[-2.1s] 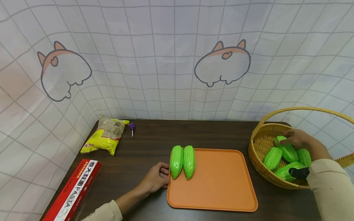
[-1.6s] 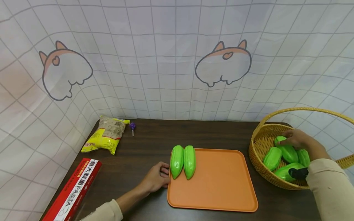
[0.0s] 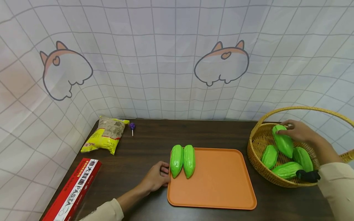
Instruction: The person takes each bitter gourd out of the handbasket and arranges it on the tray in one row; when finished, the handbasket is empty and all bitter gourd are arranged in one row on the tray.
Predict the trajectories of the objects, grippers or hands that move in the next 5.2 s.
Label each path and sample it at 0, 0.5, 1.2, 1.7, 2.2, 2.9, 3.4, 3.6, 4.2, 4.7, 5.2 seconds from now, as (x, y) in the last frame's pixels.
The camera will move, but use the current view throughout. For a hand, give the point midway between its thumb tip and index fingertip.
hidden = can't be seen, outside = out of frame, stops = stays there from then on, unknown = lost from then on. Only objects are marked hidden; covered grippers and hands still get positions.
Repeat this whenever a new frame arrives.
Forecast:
green bitter gourd: (283, 141) (282, 140) (278, 143) (275, 146) (272, 149) (267, 154) (260, 157) (257, 158) (248, 161) (242, 162) (236, 163)
right hand: (274, 127) (272, 125) (268, 127) (266, 130) (264, 134) (259, 137) (252, 140) (249, 140) (241, 145) (235, 147) (229, 147)

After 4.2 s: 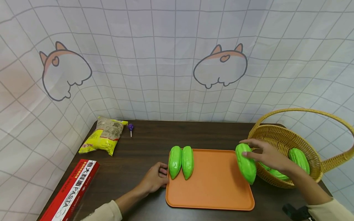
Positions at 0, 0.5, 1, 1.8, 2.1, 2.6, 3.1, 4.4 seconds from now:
green bitter gourd: (246, 163) (240, 164) (234, 165) (225, 167) (221, 166) (217, 167) (211, 167) (202, 163)
right hand: (239, 147) (233, 149) (227, 149) (219, 150) (215, 150) (211, 150) (206, 151) (199, 147)

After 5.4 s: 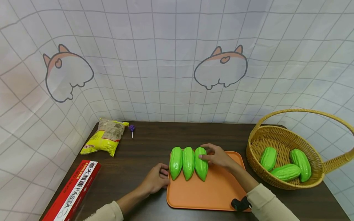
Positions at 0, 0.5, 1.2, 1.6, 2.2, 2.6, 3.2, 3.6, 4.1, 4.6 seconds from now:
right hand: (199, 149) (201, 148) (209, 146) (214, 144) (228, 144) (243, 146) (260, 141) (263, 139) (264, 142) (263, 145)

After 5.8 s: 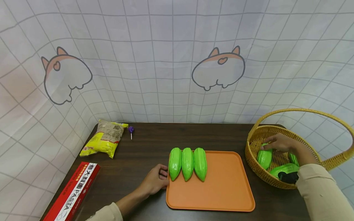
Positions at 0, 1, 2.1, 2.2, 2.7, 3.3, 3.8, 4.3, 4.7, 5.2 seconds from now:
green bitter gourd: (265, 157) (265, 154) (269, 152) (269, 152) (271, 151) (274, 149) (274, 150) (268, 155) (261, 158) (254, 161)
right hand: (258, 145) (259, 140) (264, 138) (265, 138) (268, 137) (271, 134) (269, 135) (262, 138) (255, 141) (249, 142)

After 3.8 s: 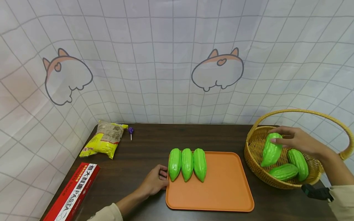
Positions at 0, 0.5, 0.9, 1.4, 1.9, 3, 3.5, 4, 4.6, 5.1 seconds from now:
green bitter gourd: (272, 150) (266, 154) (260, 157) (253, 159) (246, 161) (233, 165) (229, 167) (223, 169) (218, 169) (215, 167)
right hand: (268, 135) (260, 138) (254, 141) (248, 143) (240, 145) (228, 150) (223, 151) (219, 154) (214, 154) (212, 153)

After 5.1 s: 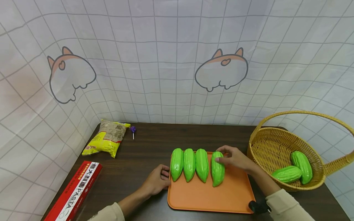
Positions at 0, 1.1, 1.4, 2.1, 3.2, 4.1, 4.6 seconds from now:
right hand: (214, 154) (211, 153) (210, 153) (211, 151) (231, 151) (266, 144) (276, 141)

